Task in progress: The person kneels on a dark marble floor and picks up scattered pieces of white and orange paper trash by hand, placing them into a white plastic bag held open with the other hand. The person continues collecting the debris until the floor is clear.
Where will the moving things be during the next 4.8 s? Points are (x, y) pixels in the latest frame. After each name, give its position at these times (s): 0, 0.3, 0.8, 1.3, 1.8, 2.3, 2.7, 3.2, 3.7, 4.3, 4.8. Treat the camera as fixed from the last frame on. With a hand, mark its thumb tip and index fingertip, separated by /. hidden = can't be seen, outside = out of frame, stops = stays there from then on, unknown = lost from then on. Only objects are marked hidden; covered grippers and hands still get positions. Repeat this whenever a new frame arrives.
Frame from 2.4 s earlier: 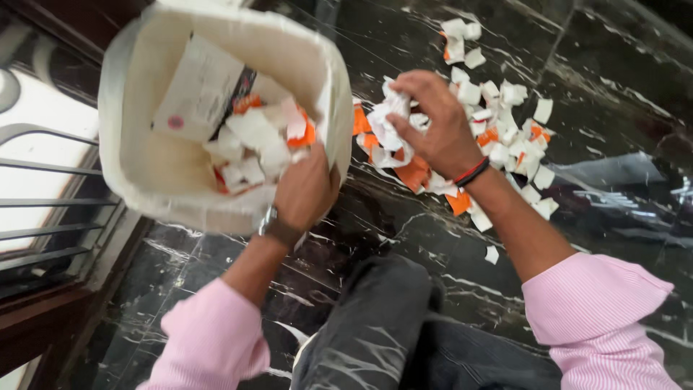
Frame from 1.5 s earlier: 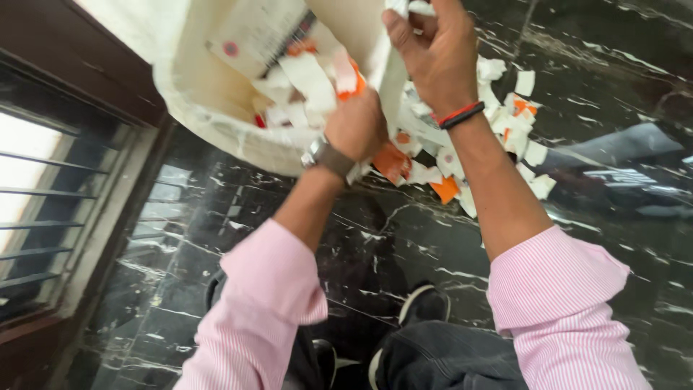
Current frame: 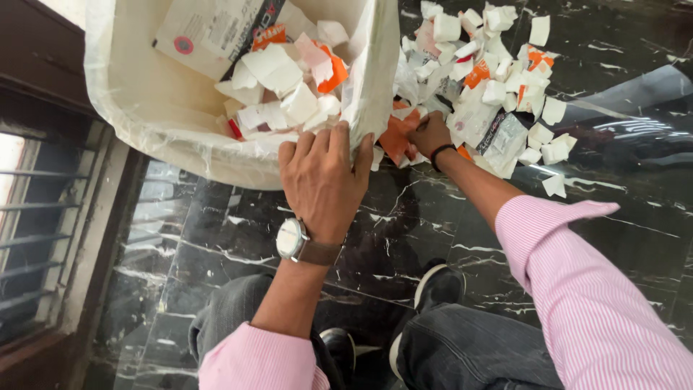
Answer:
large orange paper piece: (398, 134) (420, 124) (397, 8) (218, 129) stops
white scrap with orange side: hidden hidden hidden hidden hidden hidden hidden outside (272, 62) stops
white plastic bag with pink stripe: hidden hidden hidden (413, 74) (413, 74) (413, 74) (413, 74) (413, 74) (417, 73) (419, 73) (425, 26)
left hand: (370, 137)/(345, 128) (371, 136)/(346, 125) (371, 135)/(350, 127) (374, 137)/(349, 127) (373, 134)/(349, 124) (371, 137)/(350, 124) (373, 137)/(350, 127) (378, 139)/(352, 129) (380, 146)/(350, 126) (371, 147)/(344, 139) (371, 148)/(343, 145)
right hand: (410, 133)/(427, 122) (445, 106)/(455, 107) outside (416, 57)/(419, 59) (368, 165)/(374, 155) (373, 160)/(374, 147) (372, 139)/(375, 123) outside outside (423, 89)/(428, 82) (447, 14)/(449, 37)

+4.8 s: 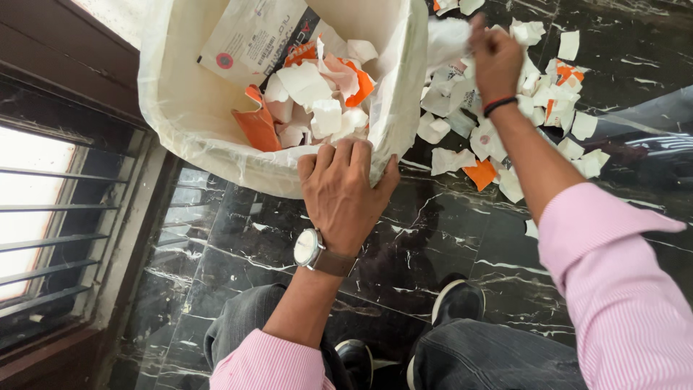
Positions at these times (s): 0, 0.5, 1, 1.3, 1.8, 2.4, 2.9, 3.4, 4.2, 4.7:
white plastic bag with pink stripe: (448, 41) (390, 67) (300, 107) stops
white foam and paper bits: (433, 128) (433, 128) (433, 128) (433, 128) (433, 128) (426, 142) (486, 16) (378, 61) (370, 110) (370, 110)
orange and white paper strip: (452, 160) (452, 160) (452, 160) (452, 160) (452, 160) (452, 160) (452, 160) (443, 158) (437, 156) (448, 90)
left hand: (392, 160)/(365, 156) (395, 159)/(371, 155) (398, 159)/(373, 134) (392, 162)/(369, 145) (390, 161)/(370, 155) (391, 161)/(369, 160) (391, 161)/(368, 164) (390, 161)/(367, 161) stops

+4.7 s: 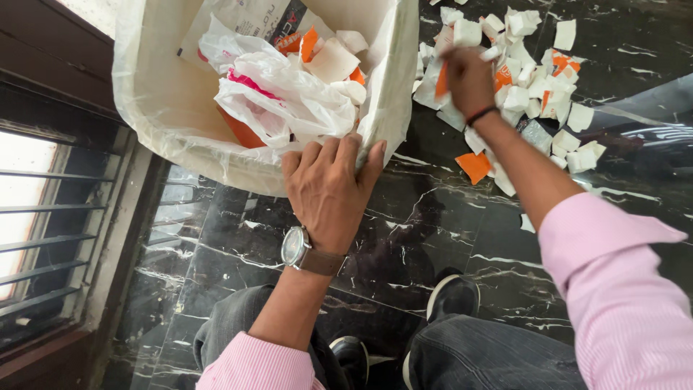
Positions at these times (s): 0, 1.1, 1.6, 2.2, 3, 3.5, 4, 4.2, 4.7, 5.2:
white bin lined with a plastic bag: (265, 71) (268, 74) (266, 73) (269, 66) (289, 61) (296, 62) (303, 63) (303, 62) (302, 61) (297, 62)
orange and white paper strip: (442, 79) (330, 38) stops
clear Action Pro packet with black stripe: (528, 132) (528, 132) (528, 132) (528, 132) (528, 132) (525, 142) (518, 126) (493, 105) (513, 97) (471, 13)
left hand: (379, 144)/(357, 144) (385, 152)/(357, 143) (385, 156)/(356, 149) (384, 156)/(357, 163) (390, 142)/(364, 164) unknown
right hand: (450, 64)/(445, 66) (355, 193)/(357, 186) (368, 194)/(367, 187) (389, 150)/(385, 138) outside (459, 168)/(463, 135) (488, 128)/(479, 114) (492, 108)/(491, 93) (527, 69)/(521, 69) outside

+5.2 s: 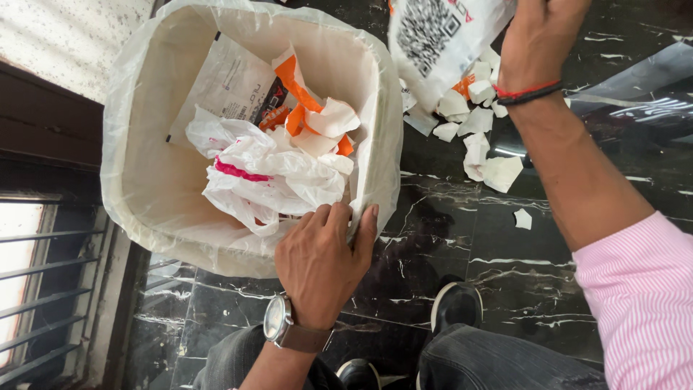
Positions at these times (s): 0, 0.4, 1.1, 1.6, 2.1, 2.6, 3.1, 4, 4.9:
white bin lined with a plastic bag: (251, 138) (255, 134) (248, 133) (250, 133) (257, 130) (252, 132) (237, 134) (255, 127) (252, 129)
clear Action Pro packet with black stripe: (442, 38) (345, 80) (261, 123) stops
white foam chunk: hidden hidden hidden hidden (466, 145) (459, 104) (344, 47) (308, 96) (308, 96)
folded orange and white paper piece: (496, 170) (496, 170) (496, 170) (496, 170) (496, 170) (496, 170) (479, 179) (472, 183) (426, 88)
right hand: outside/(533, 3) (318, 169)/(304, 150) (338, 124)/(339, 89) (454, 123)/(464, 113) (462, 157)/(467, 132) (458, 121)/(470, 90) (380, 45)/(385, 3) (470, 190)/(484, 159) (432, 91)/(435, 82)

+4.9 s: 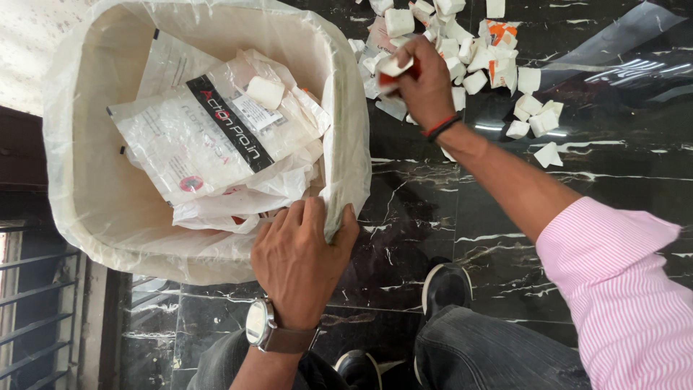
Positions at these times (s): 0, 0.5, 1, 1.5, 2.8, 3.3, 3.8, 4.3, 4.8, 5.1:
folded orange and white paper piece: (394, 70) (271, 105) (297, 155) stops
off-white paper scrap: hidden (452, 149) (452, 149) (444, 144) (437, 52) (271, 143) stops
small white paper scrap: (499, 194) (499, 194) (499, 194) (499, 194) (499, 194) (499, 194) (489, 198) (484, 200) (481, 201) (455, 162)
right hand: (402, 72)/(403, 63) (266, 132)/(246, 113) (313, 97)/(303, 47) (428, 169)/(429, 136) (424, 70)/(428, 71) (391, 71)/(391, 73) (481, 198)/(494, 174) (479, 190)/(494, 177) (477, 208)/(478, 192) (459, 176)/(457, 163)

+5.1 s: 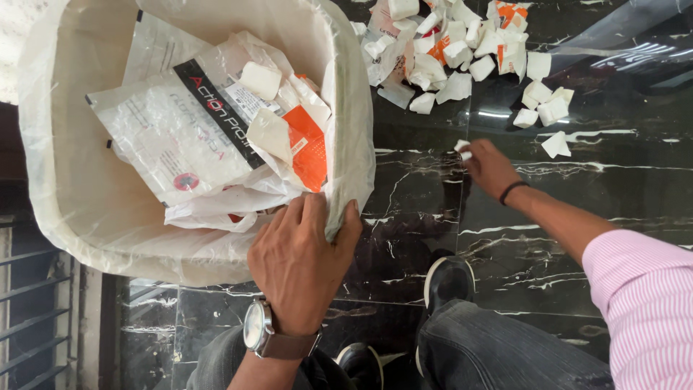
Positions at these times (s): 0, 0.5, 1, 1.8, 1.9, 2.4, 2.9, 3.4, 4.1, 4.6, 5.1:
small white paper scrap: (462, 149) (459, 146) (442, 118) (261, 106) (261, 106) (261, 106) (261, 106) (261, 106) (261, 106) (261, 106) hidden
white foam chunk: (422, 103) (422, 103) (422, 103) (422, 103) (422, 103) (429, 126) (342, 52) (304, 153) stops
torn white paper scrap: (455, 88) (455, 88) (455, 88) (455, 88) (455, 88) (455, 88) (455, 88) (459, 84) (461, 82) (440, 37) (253, 155)
right hand: (466, 164)/(464, 151) (456, 159)/(465, 141) (449, 116)/(451, 108) (429, 60)/(432, 55) (426, 92)/(424, 81) (433, 135)/(429, 108) (346, 87)/(370, 22) (423, 27)/(435, 19) (445, 110)/(461, 80) (442, 42)/(445, 23) (265, 165)/(254, 118)

